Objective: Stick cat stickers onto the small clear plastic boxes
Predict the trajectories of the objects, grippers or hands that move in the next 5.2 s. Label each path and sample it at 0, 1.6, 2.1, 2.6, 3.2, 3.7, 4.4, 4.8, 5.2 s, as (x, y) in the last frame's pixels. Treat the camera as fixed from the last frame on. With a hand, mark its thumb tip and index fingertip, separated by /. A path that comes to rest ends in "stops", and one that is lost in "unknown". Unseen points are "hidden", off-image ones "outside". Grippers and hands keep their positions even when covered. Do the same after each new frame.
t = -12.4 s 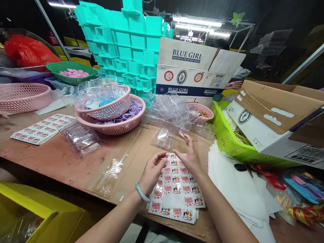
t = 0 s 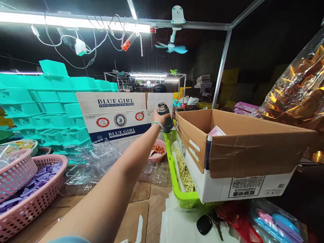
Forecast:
dark green thermos: (165, 117) (167, 102) (185, 92) (183, 110) hidden hidden hidden hidden hidden
left hand: (171, 114)/(162, 109) (171, 99)/(163, 96) (182, 91)/(175, 89) (156, 159)/(158, 145) outside outside outside outside outside

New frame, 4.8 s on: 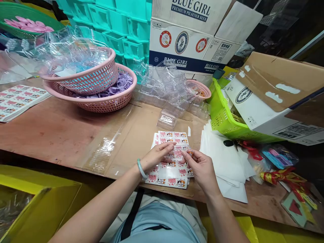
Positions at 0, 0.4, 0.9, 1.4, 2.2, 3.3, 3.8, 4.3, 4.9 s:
small clear plastic box: (174, 153) (174, 153) (176, 153) (175, 155) (175, 155) (174, 155) (186, 156) (237, 161) (237, 158)
left hand: (173, 145)/(177, 144) (173, 145)/(177, 144) (177, 155)/(178, 144) (173, 153)/(176, 144) (171, 152)/(176, 144) (174, 152)/(177, 145) (184, 158)/(181, 145) (168, 156)/(167, 151) (165, 165)/(162, 163)
right hand: (182, 152)/(182, 157) (183, 151)/(182, 160) (181, 152)/(183, 161) (182, 159)/(180, 166) (184, 154)/(184, 162) (180, 154)/(181, 163) (189, 153)/(206, 139) (230, 162)/(243, 154) (165, 178)/(167, 160)

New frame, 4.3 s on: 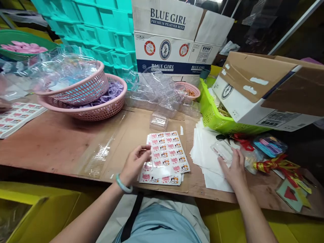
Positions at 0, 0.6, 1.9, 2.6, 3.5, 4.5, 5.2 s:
small clear plastic box: (158, 122) (158, 122) (158, 122) (158, 122) (158, 122) (143, 110) (144, 126)
cat sticker sheet: (165, 157) (164, 155) (161, 154) (163, 156) (159, 162) stops
pink cat sticker: hidden hidden hidden (155, 160) (167, 152) (184, 124) (180, 121)
left hand: (156, 154)/(156, 150) (153, 163)/(152, 162) (160, 169)/(159, 172) (156, 163)/(157, 168) (159, 154)/(164, 157) (147, 113)/(136, 105) (131, 124)/(137, 122)
right hand: (218, 154)/(229, 145) (157, 177)/(158, 159) (159, 167)/(156, 157) (159, 165)/(153, 159) (164, 159)/(168, 144) (174, 127)/(184, 117) (163, 131)/(179, 113)

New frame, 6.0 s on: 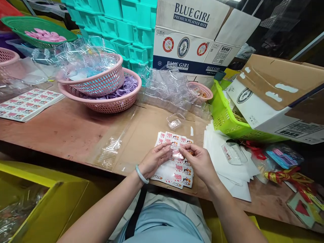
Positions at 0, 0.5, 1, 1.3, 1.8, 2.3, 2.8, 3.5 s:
small clear plastic box: (234, 153) (234, 153) (234, 153) (234, 153) (234, 153) (202, 132) (143, 116) (147, 118)
small clear plastic box: (175, 153) (173, 152) (174, 153) (190, 161) (177, 146) (149, 128) (129, 115) (129, 115)
left hand: (170, 148)/(173, 144) (170, 147)/(172, 143) (176, 152)/(173, 144) (183, 157)/(182, 144) (173, 151)/(171, 135) (163, 144)/(166, 124) (142, 131)/(138, 123) (166, 162)/(165, 162)
right hand: (180, 149)/(180, 152) (178, 148)/(179, 152) (188, 148)/(204, 134) (202, 163)/(197, 148) (190, 155)/(198, 135) (197, 136)/(209, 124) (149, 131)/(151, 119) (166, 174)/(168, 155)

